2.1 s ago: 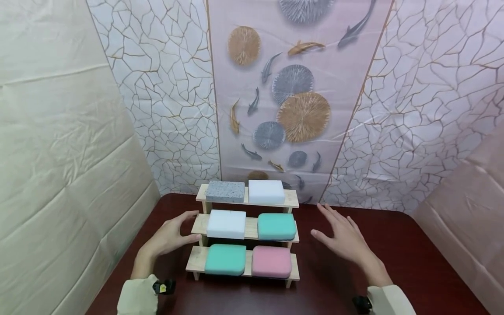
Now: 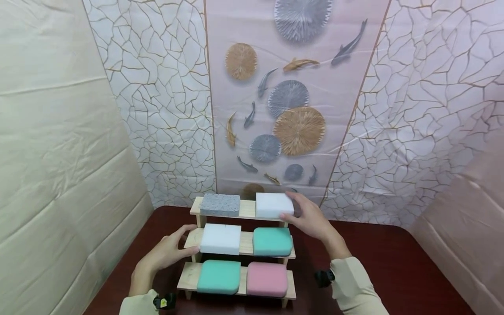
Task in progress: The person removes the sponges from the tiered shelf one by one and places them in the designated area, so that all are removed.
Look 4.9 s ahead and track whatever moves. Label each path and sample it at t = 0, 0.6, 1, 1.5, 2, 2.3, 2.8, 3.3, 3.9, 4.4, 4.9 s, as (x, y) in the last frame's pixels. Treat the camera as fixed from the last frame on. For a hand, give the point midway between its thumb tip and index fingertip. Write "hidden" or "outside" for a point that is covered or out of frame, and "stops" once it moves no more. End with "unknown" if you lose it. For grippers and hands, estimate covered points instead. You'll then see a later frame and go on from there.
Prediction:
white rectangular sponge: (274, 205) (290, 210) (300, 212) (316, 216) (322, 222) (318, 232) (316, 241) (317, 254) (316, 261) (310, 262) (310, 262)
right hand: (288, 203) (304, 207) (314, 208) (329, 212) (332, 217) (330, 226) (327, 235) (327, 246) (327, 250) (324, 244) (319, 221)

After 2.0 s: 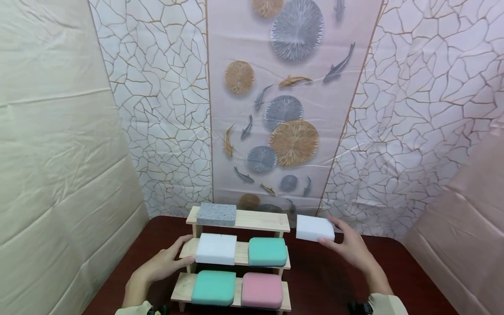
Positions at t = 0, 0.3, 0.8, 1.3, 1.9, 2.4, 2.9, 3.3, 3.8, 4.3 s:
white rectangular sponge: (315, 228) (311, 237) (310, 245) (310, 259) (310, 266) (292, 263) stops
right hand: (326, 226) (324, 235) (322, 244) (322, 256) (322, 260) (319, 254) (314, 229) (304, 219) (286, 215) (266, 211)

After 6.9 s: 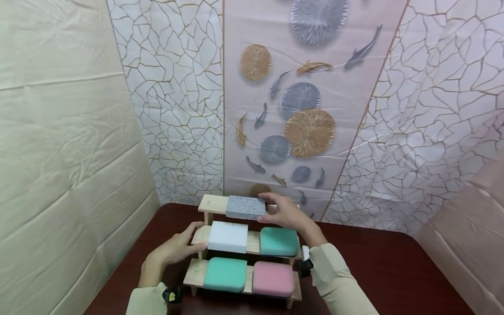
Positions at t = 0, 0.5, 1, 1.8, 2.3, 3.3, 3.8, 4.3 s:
gray speckled sponge: (246, 207) (254, 209) (262, 209) (271, 213) (279, 214) (306, 218) (325, 220) (341, 237)
right hand: (262, 205) (270, 208) (278, 209) (288, 214) (296, 216) (323, 220) (341, 224) (358, 238)

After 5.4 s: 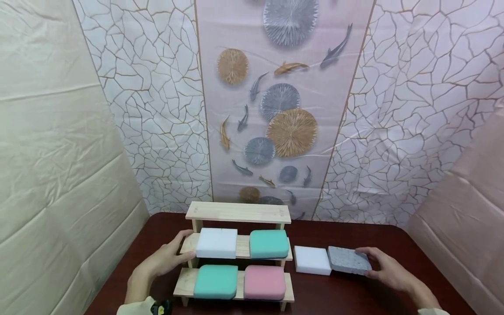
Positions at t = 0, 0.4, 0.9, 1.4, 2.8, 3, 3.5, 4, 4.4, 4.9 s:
gray speckled sponge: (350, 260) (351, 261) (349, 266) (348, 265) (342, 270) stops
teal rounded sponge: (269, 243) (269, 243) (269, 243) (269, 243) (269, 243) (269, 243) (268, 244) (274, 245) (281, 250) (297, 257)
right hand: (362, 260) (363, 261) (362, 264) (358, 262) (298, 238) (293, 238) (284, 239) (288, 241) (296, 247) (312, 257)

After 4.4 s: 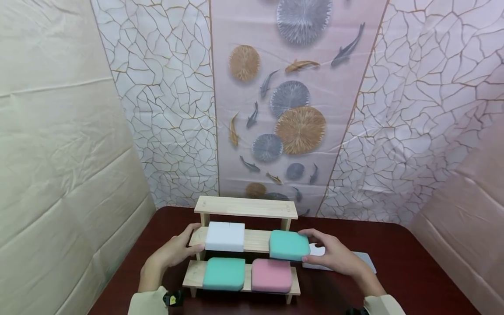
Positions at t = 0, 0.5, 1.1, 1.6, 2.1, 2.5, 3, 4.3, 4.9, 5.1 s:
teal rounded sponge: (289, 245) (305, 252) (323, 262) (327, 280) (326, 286) (322, 287) (318, 285) stops
right hand: (303, 243) (319, 252) (336, 260) (340, 277) (339, 282) (339, 280) (330, 261) (272, 235) (252, 230) (245, 229)

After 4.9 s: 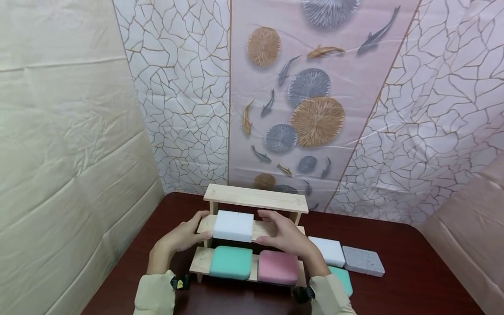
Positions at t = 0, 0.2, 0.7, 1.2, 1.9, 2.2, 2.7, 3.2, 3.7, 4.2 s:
white rectangular sponge: (234, 226) (234, 226) (232, 227) (232, 226) (249, 231) (262, 231) (280, 238) (293, 241) (312, 245) (334, 252)
right hand: (262, 223) (255, 221) (243, 221) (239, 222) (255, 227) (268, 229) (286, 234) (299, 238) (319, 242) (341, 249)

